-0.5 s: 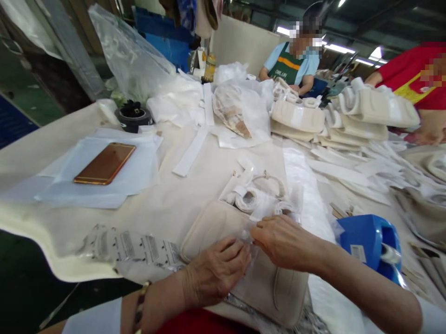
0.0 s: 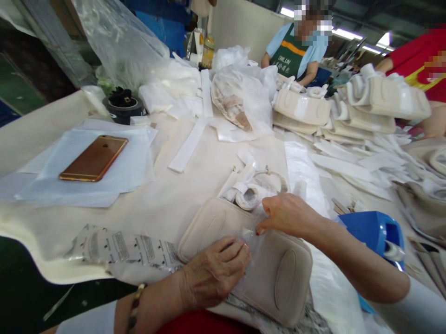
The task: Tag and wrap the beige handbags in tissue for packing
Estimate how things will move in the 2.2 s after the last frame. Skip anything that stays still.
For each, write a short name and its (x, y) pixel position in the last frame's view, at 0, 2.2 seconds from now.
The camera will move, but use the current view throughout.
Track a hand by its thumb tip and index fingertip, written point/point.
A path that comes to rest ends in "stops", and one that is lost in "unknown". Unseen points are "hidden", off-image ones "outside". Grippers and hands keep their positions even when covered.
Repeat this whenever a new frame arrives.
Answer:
left hand: (241, 272)/(252, 262) (244, 281)/(252, 265)
right hand: (262, 223)/(271, 216) outside

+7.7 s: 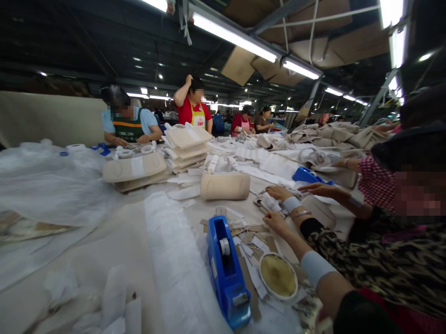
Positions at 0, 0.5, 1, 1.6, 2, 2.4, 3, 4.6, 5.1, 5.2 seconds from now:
brown hang tag with string: hidden hidden (226, 220) outside hidden hidden hidden hidden hidden hidden
right hand: (260, 213)/(261, 212) (258, 183)/(262, 187) (229, 201)/(237, 199) unknown

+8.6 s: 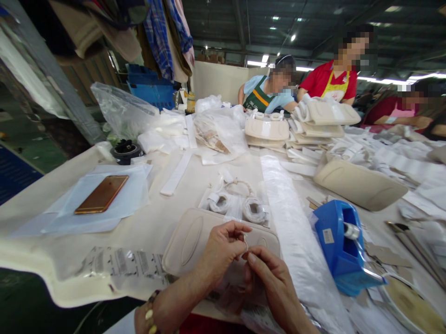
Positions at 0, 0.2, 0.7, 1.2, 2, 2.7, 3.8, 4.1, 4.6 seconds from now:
brown hang tag with string: (236, 297) (243, 293) (275, 268) hidden hidden hidden (259, 182) (255, 179) (251, 180)
left hand: (245, 247)/(251, 234) (246, 245)/(252, 241) (251, 220)/(255, 214) (243, 192)/(247, 192) (242, 187)/(246, 191) (246, 187)/(249, 188) (251, 184)/(252, 174) (252, 181)/(252, 172) (251, 178)/(246, 175)
right hand: (248, 254)/(242, 262) (249, 257)/(243, 265) (269, 224)/(264, 230) (255, 177)/(253, 178) (251, 185)/(247, 187) (261, 171)/(255, 175) (261, 176)/(253, 178) (259, 175)/(252, 176) (247, 181)/(248, 187)

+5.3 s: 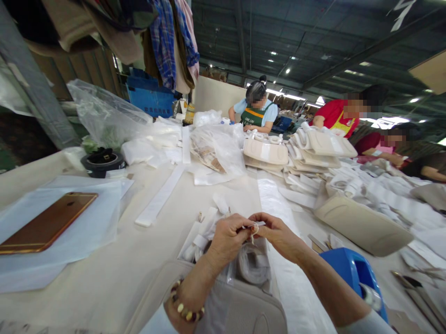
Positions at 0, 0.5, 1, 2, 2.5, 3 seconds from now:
beige handbag: (216, 302) (216, 302) (216, 302) (216, 302) (216, 302) (206, 314)
brown hang tag with string: (257, 225) (240, 213) (261, 201) (237, 224) stops
left hand: (254, 228)/(258, 231) (237, 213)/(238, 216) (244, 221)/(249, 216) (230, 208)/(236, 204) (203, 270)/(202, 237) (172, 279)/(173, 260)
right hand: (251, 227)/(249, 224) (264, 212)/(260, 210) (258, 208)/(253, 211) (241, 288)/(242, 256) (225, 303)/(231, 269) outside/(268, 298)

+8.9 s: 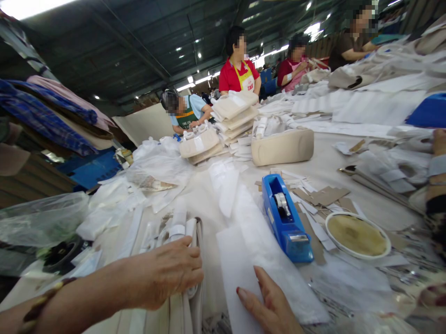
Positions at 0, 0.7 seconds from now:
white tissue strip: (238, 278) (206, 291)
right hand: (239, 285)/(237, 274) (200, 258)/(195, 261)

